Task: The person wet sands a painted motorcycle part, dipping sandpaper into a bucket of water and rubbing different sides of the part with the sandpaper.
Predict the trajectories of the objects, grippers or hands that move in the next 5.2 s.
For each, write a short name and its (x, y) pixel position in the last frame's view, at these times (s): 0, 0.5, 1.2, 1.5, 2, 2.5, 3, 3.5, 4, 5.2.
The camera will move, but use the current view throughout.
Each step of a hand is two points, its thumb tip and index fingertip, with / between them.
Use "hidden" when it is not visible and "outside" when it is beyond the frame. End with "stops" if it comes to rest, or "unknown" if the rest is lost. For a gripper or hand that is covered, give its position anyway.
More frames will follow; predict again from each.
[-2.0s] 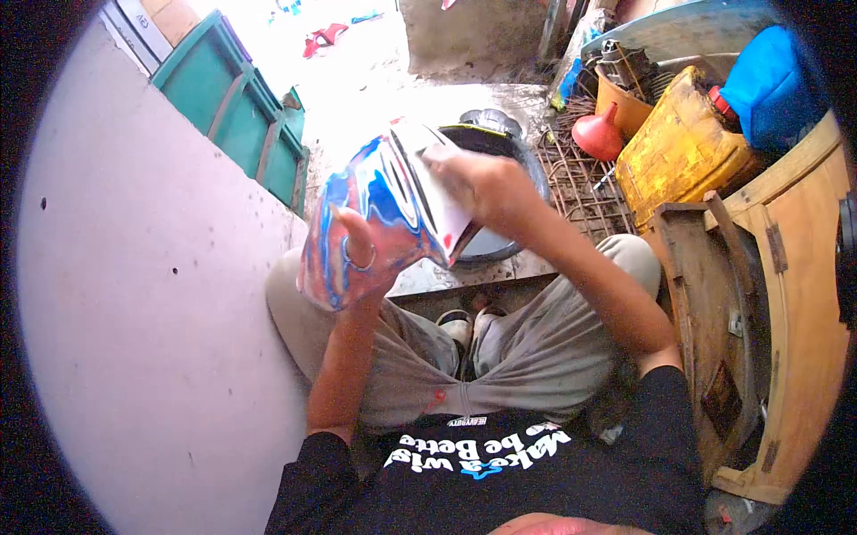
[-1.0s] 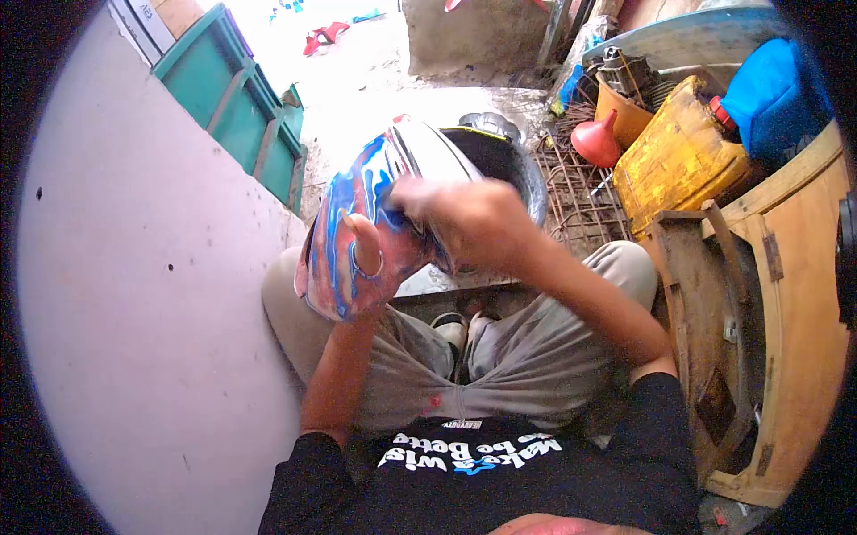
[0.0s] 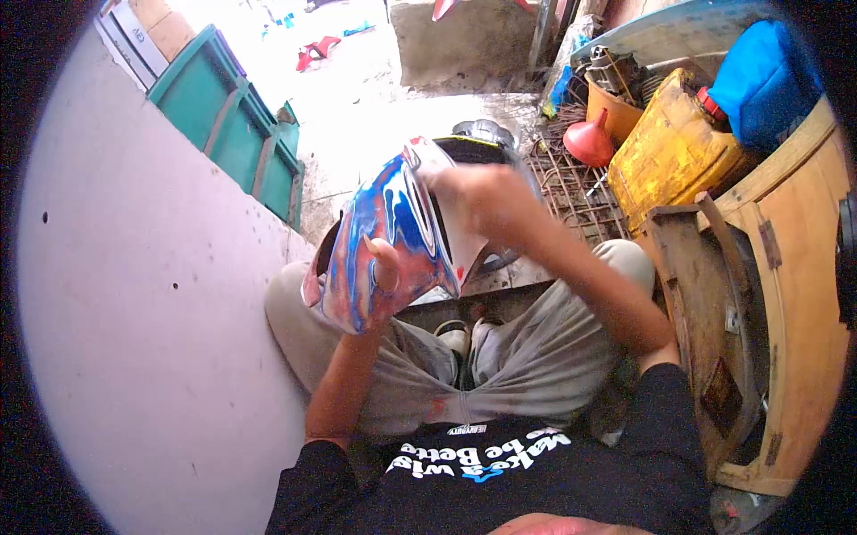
blue, red and white motorcycle fairing: (399, 230) (391, 227) (367, 215) (362, 218) (375, 227) (403, 234) (401, 227) hidden hidden (371, 222)
folded dark sandpaper: (434, 185) (433, 168) (380, 242) (374, 251) (401, 201) (433, 150) (448, 160) (401, 199) (412, 186) (383, 218)
left hand: (346, 245)/(395, 186) (368, 238)/(405, 183) (315, 241)/(359, 186) (305, 245)/(344, 188) (331, 243)/(376, 185) (326, 261)/(415, 181) (340, 261)/(388, 194) unknown
right hand: (443, 199)/(422, 180) (450, 192)/(440, 176) (408, 265)/(382, 243) (412, 259)/(385, 239) (425, 226)/(401, 205) (451, 175)/(435, 160) (461, 181)/(443, 160) (428, 213)/(403, 191) (432, 214)/(409, 188) (416, 227)/(392, 198)

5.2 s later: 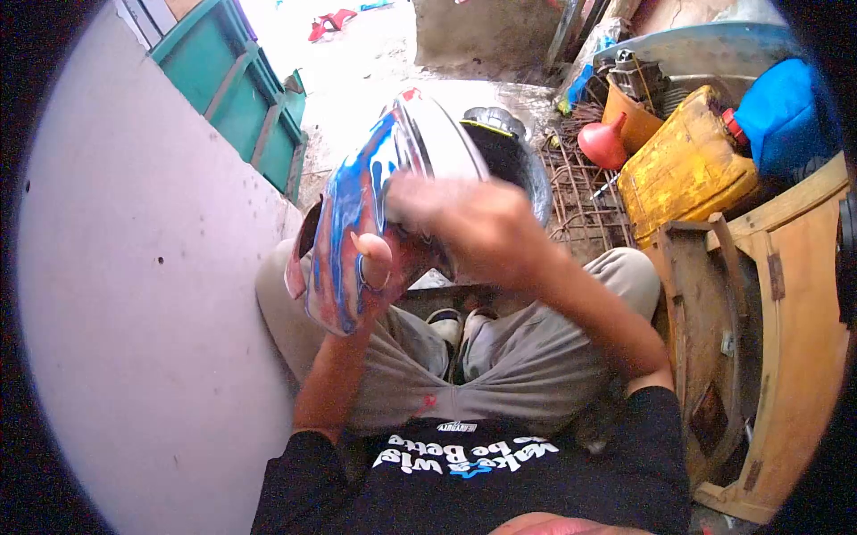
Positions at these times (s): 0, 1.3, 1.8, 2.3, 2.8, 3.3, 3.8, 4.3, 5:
blue, red and white motorcycle fairing: (382, 203) (377, 201) (402, 209) (404, 207) (377, 190) (375, 197) (398, 211) (371, 204) (369, 209)
folded dark sandpaper: (395, 201) (418, 187) (455, 136) (457, 144) (397, 206) (401, 225) (450, 158) (422, 167) (415, 139)
left hand: (338, 244)/(393, 177) (339, 226)/(374, 168) (342, 245)/(379, 173) (335, 249)/(382, 175) (325, 219)/(385, 159) (305, 215)/(359, 149) (326, 235)/(391, 164) (311, 226)/(374, 161) (309, 205)/(381, 153)
right hand: (430, 214)/(407, 180) (441, 217)/(417, 184) (472, 165)/(458, 141) (469, 173)/(454, 142) (440, 228)/(413, 199) (434, 246)/(409, 217) (461, 181)/(445, 153) (451, 193)/(420, 166) (440, 173)/(410, 147)

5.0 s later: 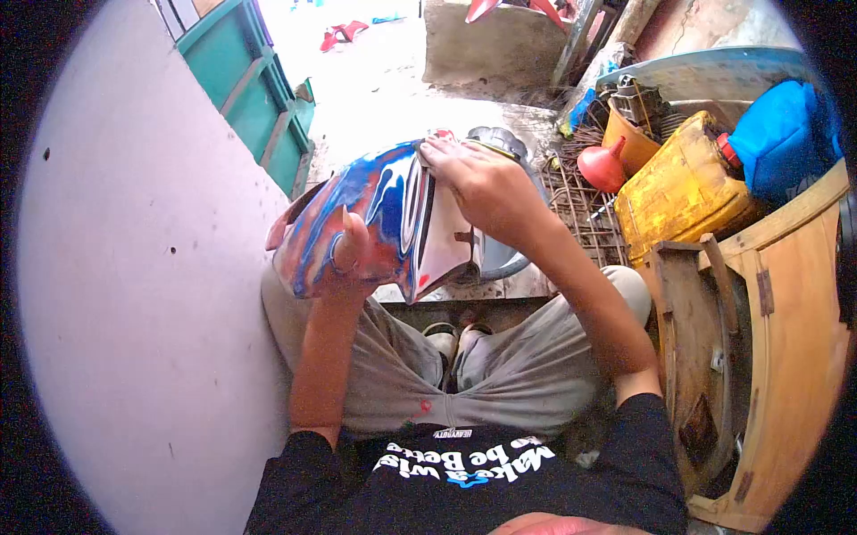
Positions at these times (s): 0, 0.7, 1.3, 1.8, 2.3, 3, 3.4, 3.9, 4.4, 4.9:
blue, red and white motorcycle fairing: (382, 218) (386, 208) (380, 211) (373, 216) (364, 211) (400, 217) (395, 212) (414, 218) (421, 223) (425, 228)
folded dark sandpaper: (427, 155) (454, 169) (433, 188) (437, 186) (398, 229) (454, 160) (405, 209) (447, 177) (466, 142) (451, 171)
left hand: (328, 209)/(394, 166) (338, 205)/(405, 166) (387, 245)/(329, 193) (410, 237)/(330, 211) (399, 242)/(345, 200) (417, 244)/(405, 186) (441, 255)/(419, 193) (466, 255)/(436, 186) (490, 282)/(460, 194) (488, 286)/(462, 203)
right hand: (448, 188)/(422, 162) (463, 197)/(455, 170) (451, 210)/(429, 186) (458, 214)/(444, 191) (435, 244)/(423, 216) (474, 192)/(459, 158) (447, 229)/(420, 191) (467, 204)/(450, 176) (480, 174)/(466, 138) (478, 193)/(453, 164)

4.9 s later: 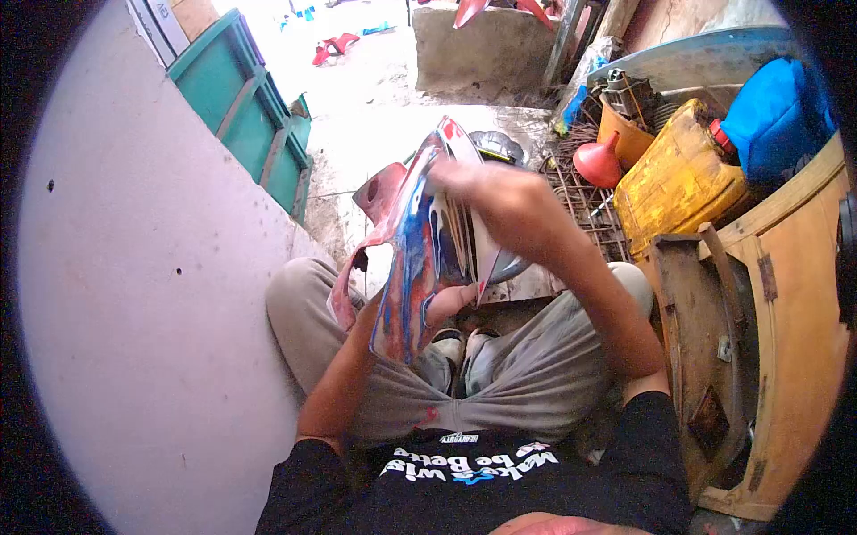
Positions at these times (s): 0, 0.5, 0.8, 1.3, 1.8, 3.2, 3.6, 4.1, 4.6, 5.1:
blue, red and white motorcycle fairing: (418, 238) (429, 248) (428, 240) (431, 241) (430, 245) (378, 218) (384, 220) (385, 213) (373, 205) (376, 198)
folded dark sandpaper: (439, 181) (423, 233) (473, 213) (465, 167) (425, 232) (426, 187) (426, 193) (459, 165) (472, 206) (479, 229)
left hand: (482, 290)/(453, 211) (479, 298)/(476, 251) (477, 296)/(469, 239) (482, 303)/(478, 258) (481, 307)/(479, 265) (369, 220)/(382, 171) (368, 227)/(378, 173) (369, 229)/(356, 175) (371, 231)/(320, 196) (396, 221)/(331, 179)
right hand: (467, 200)/(440, 173) (466, 235)/(430, 231) (485, 219)/(466, 206) (489, 178)/(478, 155) (468, 238)/(430, 224) (452, 209)/(433, 188) (447, 217)/(427, 191) (469, 181)/(462, 177) (477, 248)/(476, 245) (471, 231)/(476, 232)

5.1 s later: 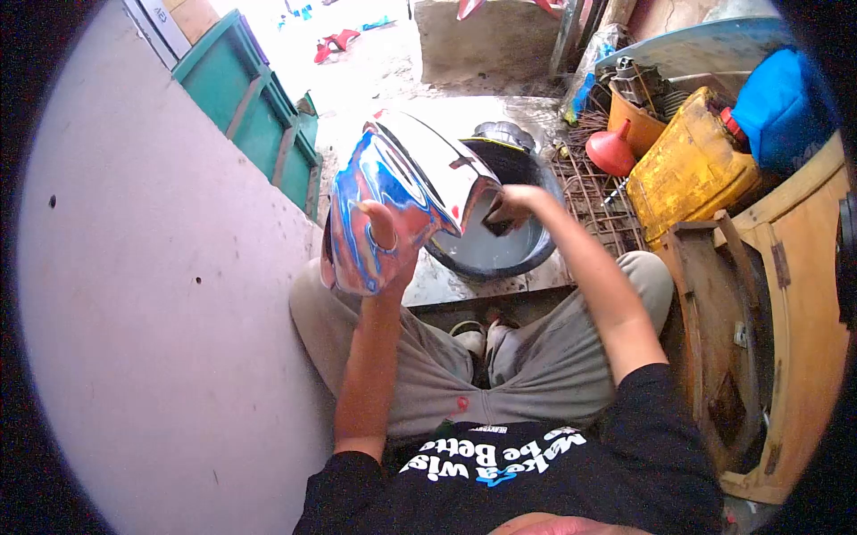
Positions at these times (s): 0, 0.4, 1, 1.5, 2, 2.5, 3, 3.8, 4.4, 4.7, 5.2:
blue, red and white motorcycle fairing: (399, 194) (416, 198) (422, 202) (420, 199) (441, 202) (425, 196) (414, 203) (424, 219) (430, 223) stops
folded dark sandpaper: (497, 221) (466, 109) (463, 169) (455, 199) (447, 167) (494, 161) (429, 198) (463, 167) (476, 153) (476, 150) (473, 168)
left hand: (420, 216)/(351, 177) (438, 212)/(376, 164) (447, 218)/(409, 174) (446, 213)/(404, 161) (465, 210)/(414, 152) (461, 220)/(430, 177) (439, 215)/(394, 164) (465, 237)/(426, 205) (476, 245)/(425, 195) (471, 240)/(420, 198) (474, 247)/(433, 197)
right hand: (489, 223)/(493, 223) (455, 112)/(447, 102) (476, 172)/(461, 169) (482, 210)/(459, 207) (468, 190)/(446, 166) (511, 163)/(490, 153) (460, 217)/(439, 195) (469, 202)/(445, 177) (479, 169)/(465, 156) (489, 143)/(476, 137) (477, 164)/(469, 151)

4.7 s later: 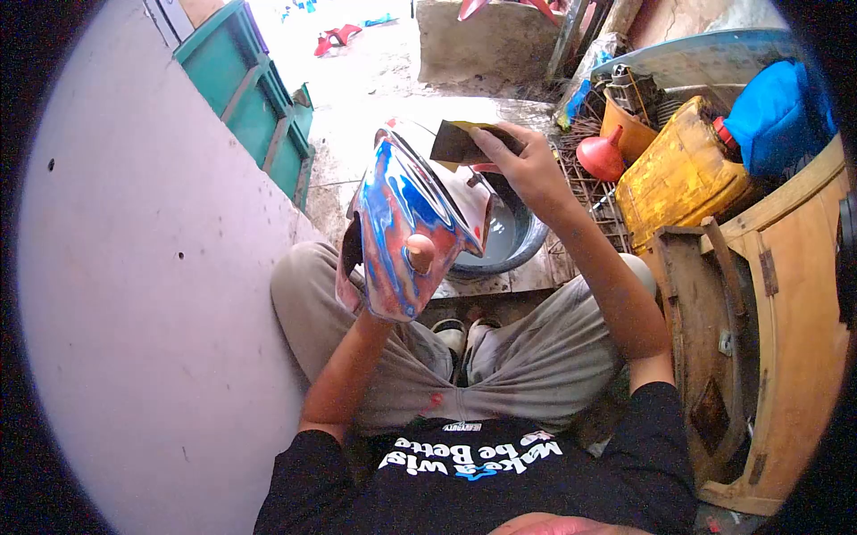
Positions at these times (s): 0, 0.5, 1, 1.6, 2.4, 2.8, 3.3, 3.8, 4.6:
folded dark sandpaper: (462, 143) (458, 160) (442, 175) (449, 170) (435, 180) (455, 164) (451, 167) (450, 165) (455, 155)
left hand: (453, 233)/(403, 187) (455, 239)/(418, 189) (464, 237)/(417, 192) (458, 232)/(434, 190) (448, 233)/(431, 187) (459, 236)/(414, 182) (454, 232)/(400, 187) (459, 238)/(421, 186) (460, 243)/(423, 184)
right hand: (475, 137)/(463, 131) (462, 156)/(455, 144) (449, 172)/(444, 159) (448, 173)/(438, 154) (439, 200)/(419, 169) (461, 181)/(445, 151) (459, 187)/(443, 159) (462, 186)/(445, 156) (456, 174)/(440, 136)

